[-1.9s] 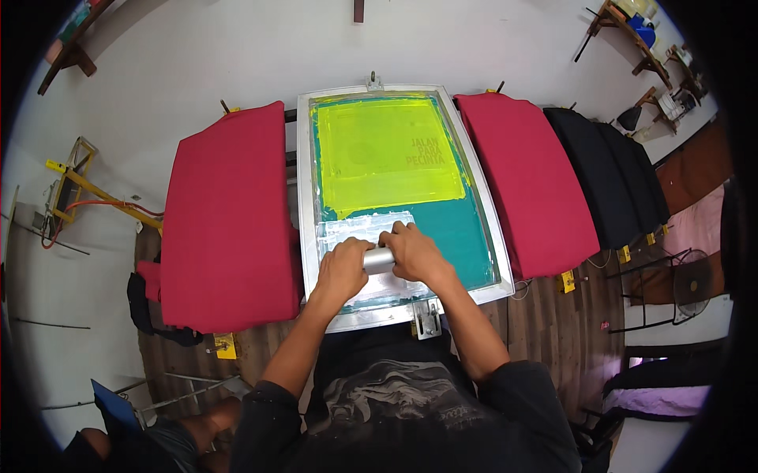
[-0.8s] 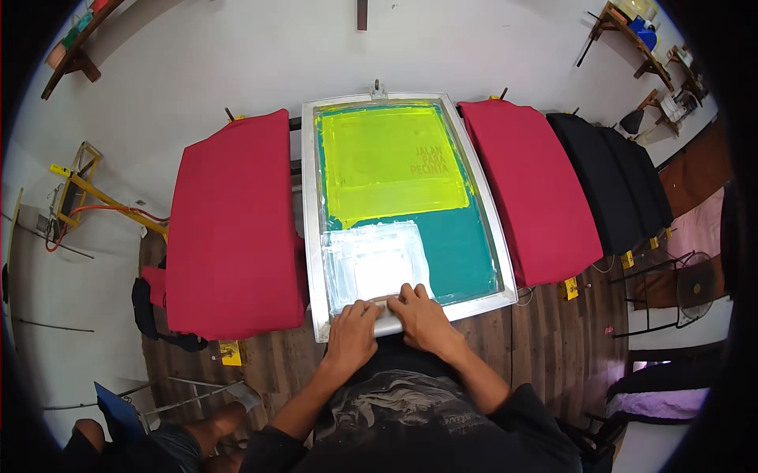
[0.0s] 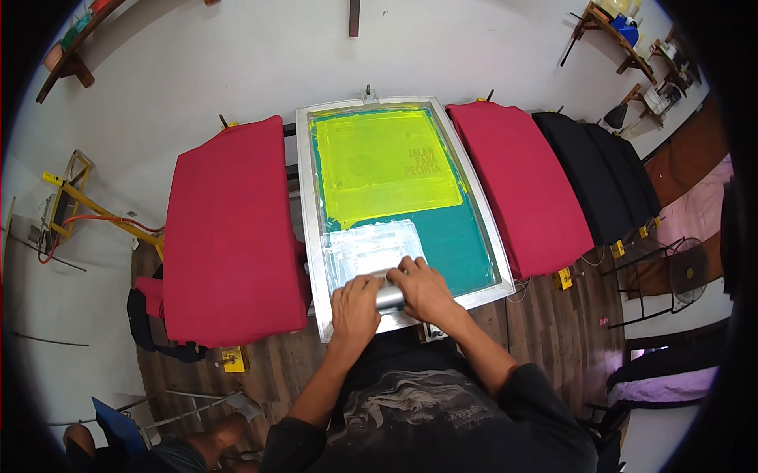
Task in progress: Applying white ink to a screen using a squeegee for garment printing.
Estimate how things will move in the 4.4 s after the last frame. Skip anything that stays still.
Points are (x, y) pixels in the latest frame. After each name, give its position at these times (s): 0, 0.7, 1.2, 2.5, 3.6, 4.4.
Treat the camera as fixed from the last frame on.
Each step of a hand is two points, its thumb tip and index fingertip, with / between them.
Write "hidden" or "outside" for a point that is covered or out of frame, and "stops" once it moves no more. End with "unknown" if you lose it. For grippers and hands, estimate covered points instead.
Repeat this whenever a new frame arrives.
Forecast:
aluminium-handled squeegee: (387, 293) (389, 302) (384, 296) (389, 311) (374, 319) (404, 299)
left hand: (369, 306)/(379, 283) (371, 312)/(378, 293) (364, 305)/(376, 287) (371, 331)/(382, 302) (360, 329)/(374, 302) (381, 310)/(390, 289)
right hand: (406, 303)/(393, 280) (407, 311)/(390, 287) (402, 301)/(390, 282) (409, 323)/(395, 299) (394, 320)/(382, 304) (421, 301)/(401, 284)

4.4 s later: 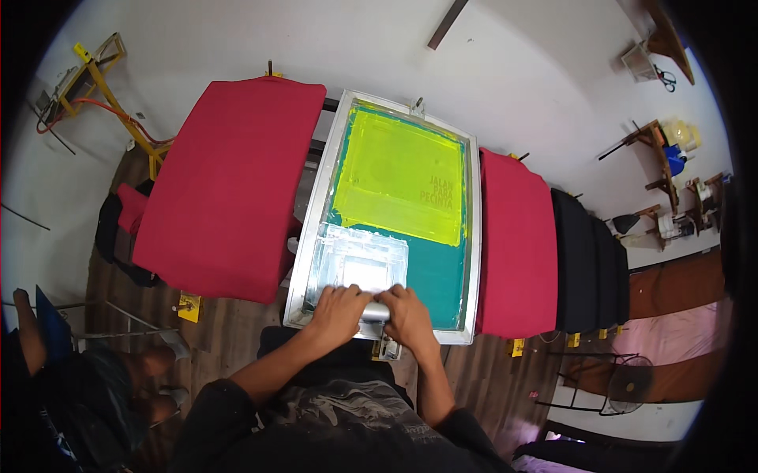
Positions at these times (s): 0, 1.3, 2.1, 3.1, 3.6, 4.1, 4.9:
aluminium-handled squeegee: (375, 311) (359, 309) (371, 312) (355, 287) (353, 290) (356, 300) (352, 316)
left hand: (351, 313)/(367, 297) (335, 309)/(348, 300) (351, 313)/(364, 305) (333, 292)/(355, 275) (331, 298)/(356, 279) (329, 308)/(357, 287) (326, 322)/(353, 302)
right hand: (390, 319)/(378, 297) (375, 317)/(364, 298) (386, 322)/(380, 304) (370, 298)/(366, 281) (368, 302)/(367, 285) (370, 307)/(369, 293) (367, 327)/(363, 304)

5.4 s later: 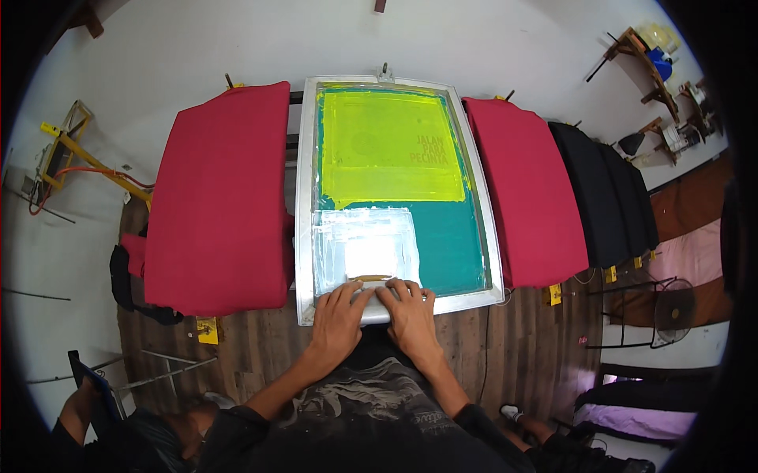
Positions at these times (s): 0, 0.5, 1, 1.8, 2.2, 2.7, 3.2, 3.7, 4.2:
aluminium-handled squeegee: (374, 302) (376, 303) (371, 287) (369, 305) (381, 246) (379, 266) (372, 304) (382, 253) (373, 259)
left hand: (352, 322)/(370, 289) (350, 319)/(371, 290) (346, 303)/(366, 273) (348, 311)/(365, 287) (363, 253)/(374, 238) (359, 276)/(371, 262) (350, 318)/(368, 288) (362, 260)/(372, 246) (350, 265)/(365, 247)
right hand: (395, 314)/(382, 289) (398, 315)/(384, 289) (392, 289)/(378, 275) (390, 309)/(381, 287) (401, 252)/(392, 237) (400, 273)/(392, 260) (393, 315)/(382, 288) (399, 263)/(391, 243) (395, 267)/(384, 247)

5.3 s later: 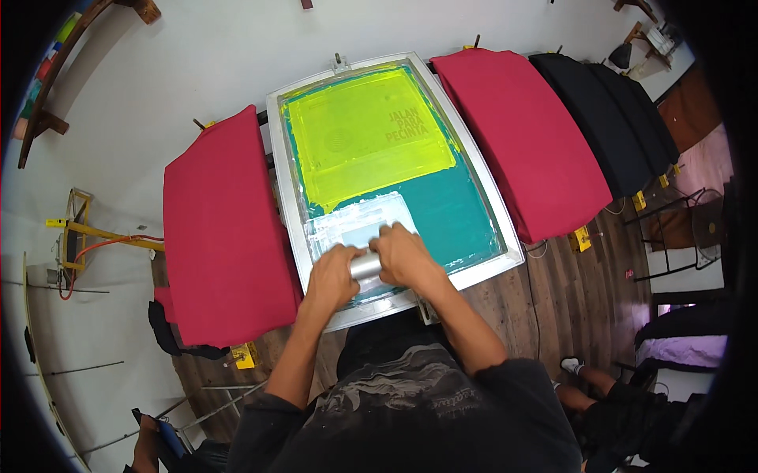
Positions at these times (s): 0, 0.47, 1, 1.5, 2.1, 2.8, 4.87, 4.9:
aluminium-handled squeegee: (365, 265) (363, 247) (374, 281) (379, 297) (376, 290) (376, 282) (386, 301) (385, 301)
left hand: (350, 275)/(360, 254) (344, 260)/(355, 242) (353, 297)/(366, 271) (357, 313)/(370, 284) (356, 304)/(367, 278) (357, 299)/(367, 272) (365, 315)/(372, 286) (364, 314)/(372, 286)
right hand: (382, 268)/(377, 253) (383, 247)/(376, 236) (398, 286)/(384, 268) (403, 299)/(388, 280) (400, 292)/(385, 274) (400, 287)/(381, 267) (413, 311)/(389, 288) (412, 309)/(387, 286)

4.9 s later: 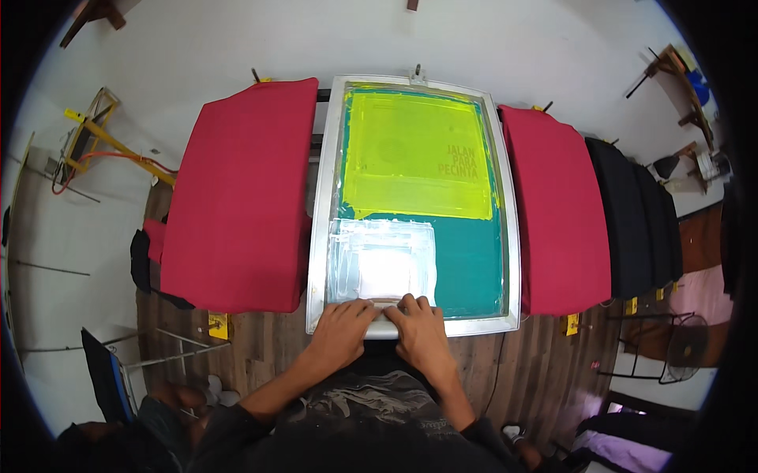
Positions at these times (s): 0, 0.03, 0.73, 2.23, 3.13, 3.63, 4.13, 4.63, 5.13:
aluminium-handled squeegee: (381, 323) (380, 322) (376, 301) (374, 305) (370, 319) (371, 316) (372, 264) (373, 308) (378, 320)
left hand: (357, 329)/(374, 304) (356, 328)/(374, 304) (352, 312)/(371, 288) (348, 319)/(371, 293) (344, 332)/(369, 303) (345, 327)/(368, 301) (353, 267)/(371, 250) (355, 315)/(372, 296) (355, 329)/(375, 303)
right hand: (402, 339)/(388, 311) (402, 337)/(387, 308) (396, 307)/(386, 291) (396, 315)/(384, 293) (389, 326)/(379, 304) (389, 320)/(380, 303) (389, 269)/(383, 251) (393, 316)/(388, 297) (397, 331)/(389, 306)

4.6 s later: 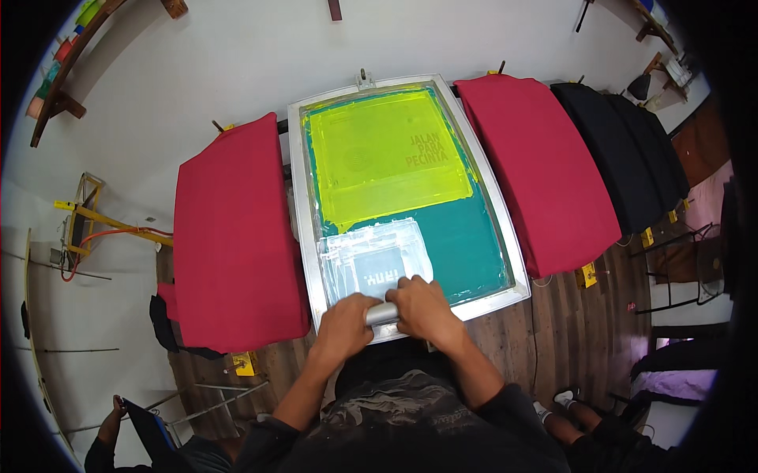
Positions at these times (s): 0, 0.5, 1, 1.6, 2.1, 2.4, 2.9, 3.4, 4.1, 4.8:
aluminium-handled squeegee: (381, 312) (389, 323) (385, 296) (386, 306) (382, 304) (376, 302) (381, 306) (381, 315) (385, 323) (379, 305)
left hand: (366, 323)/(378, 300) (370, 336)/(382, 307) (366, 309)/(378, 283) (365, 317)/(378, 290) (361, 320)/(377, 291) (355, 321)/(372, 290) (358, 324)/(375, 294) (361, 332)/(377, 303) (363, 339)/(378, 309) (358, 322)/(373, 293)
right hand: (403, 315)/(394, 298) (411, 329)/(396, 306) (407, 299)/(390, 279) (406, 306)/(392, 287) (397, 305)/(386, 289) (394, 303)/(385, 290) (398, 309)/(387, 293) (401, 317)/(389, 300) (401, 322)/(392, 310) (403, 307)/(387, 289)

